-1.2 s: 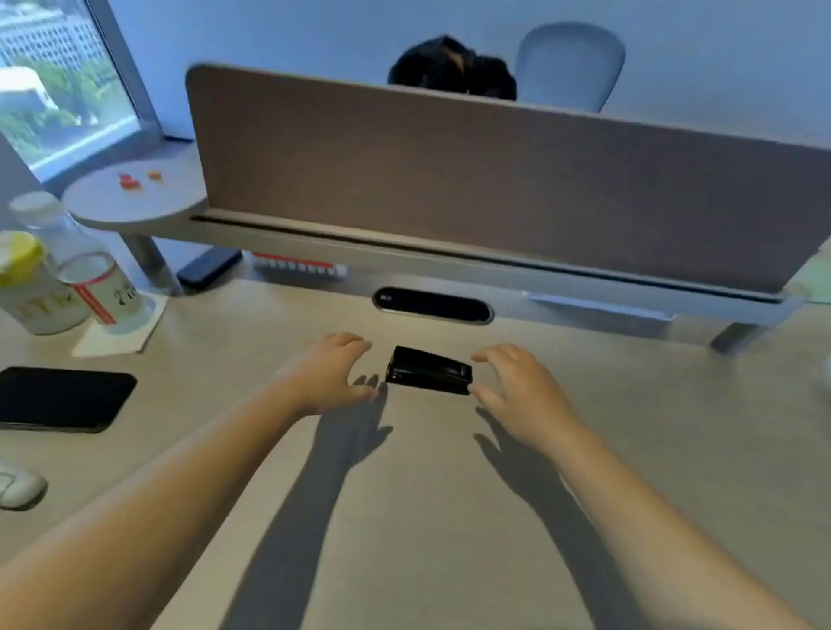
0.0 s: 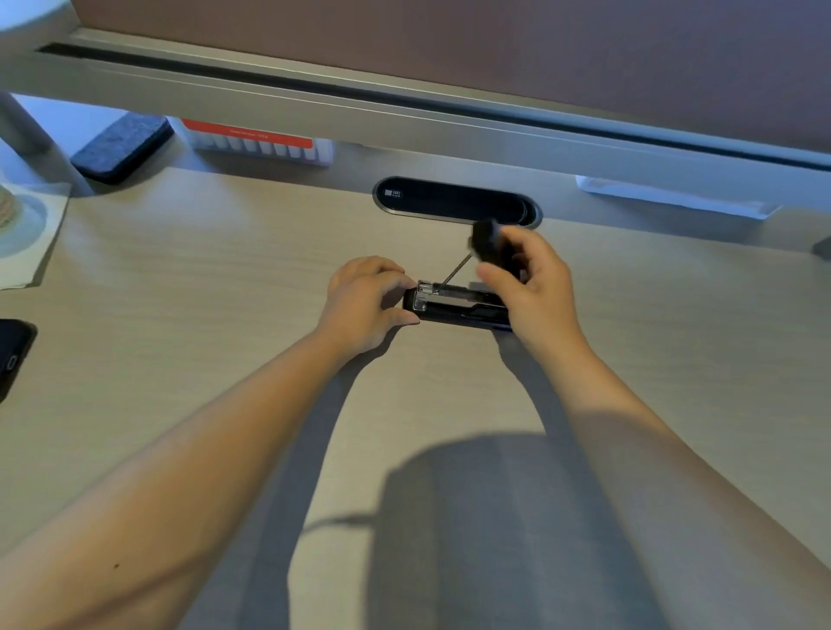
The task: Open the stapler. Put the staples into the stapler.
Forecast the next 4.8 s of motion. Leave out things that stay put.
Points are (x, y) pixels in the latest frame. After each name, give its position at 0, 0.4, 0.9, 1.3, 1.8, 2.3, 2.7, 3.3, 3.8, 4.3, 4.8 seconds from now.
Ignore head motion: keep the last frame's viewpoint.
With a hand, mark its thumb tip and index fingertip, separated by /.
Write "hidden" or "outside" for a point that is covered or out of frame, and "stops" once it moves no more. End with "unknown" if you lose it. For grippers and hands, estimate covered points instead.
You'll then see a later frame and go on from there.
black stapler: (462, 303) (491, 338) (522, 422) (525, 528) (530, 572) (515, 627) (493, 619) (490, 626) outside (497, 628) outside
silver strip of staples: hidden outside outside outside outside outside (475, 608) (475, 609) outside hidden hidden
left hand: (418, 311)/(413, 282) (419, 345)/(412, 311) (442, 434)/(434, 395) (437, 528)/(424, 485) (440, 569)/(426, 521) (433, 612)/(429, 545) (435, 604)/(433, 537) (434, 612)/(434, 546) outside/(427, 563) (404, 612)/(404, 548) (406, 613)/(405, 551)
right hand: (479, 265)/(481, 232) (599, 286)/(640, 246) (645, 400)/(679, 374) outside/(640, 586) outside outside/(523, 606) (487, 617)/(480, 581) (487, 625)/(482, 574) outside/(465, 614) outside/(629, 579) outside/(741, 628)

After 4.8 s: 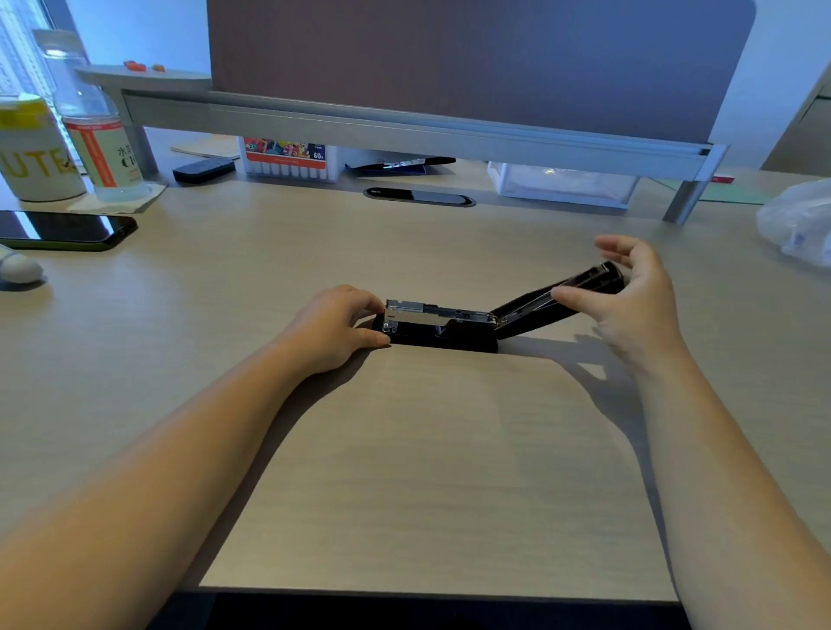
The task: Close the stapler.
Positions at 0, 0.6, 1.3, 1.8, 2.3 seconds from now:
left hand: (390, 332)/(388, 306) (407, 333)/(402, 307) (418, 268)/(412, 289) (424, 292)/(412, 297) (413, 337)/(391, 305)
right hand: (548, 288)/(582, 238) (448, 285)/(463, 254) (465, 336)/(479, 290) (465, 337)/(478, 297) (480, 342)/(496, 322)

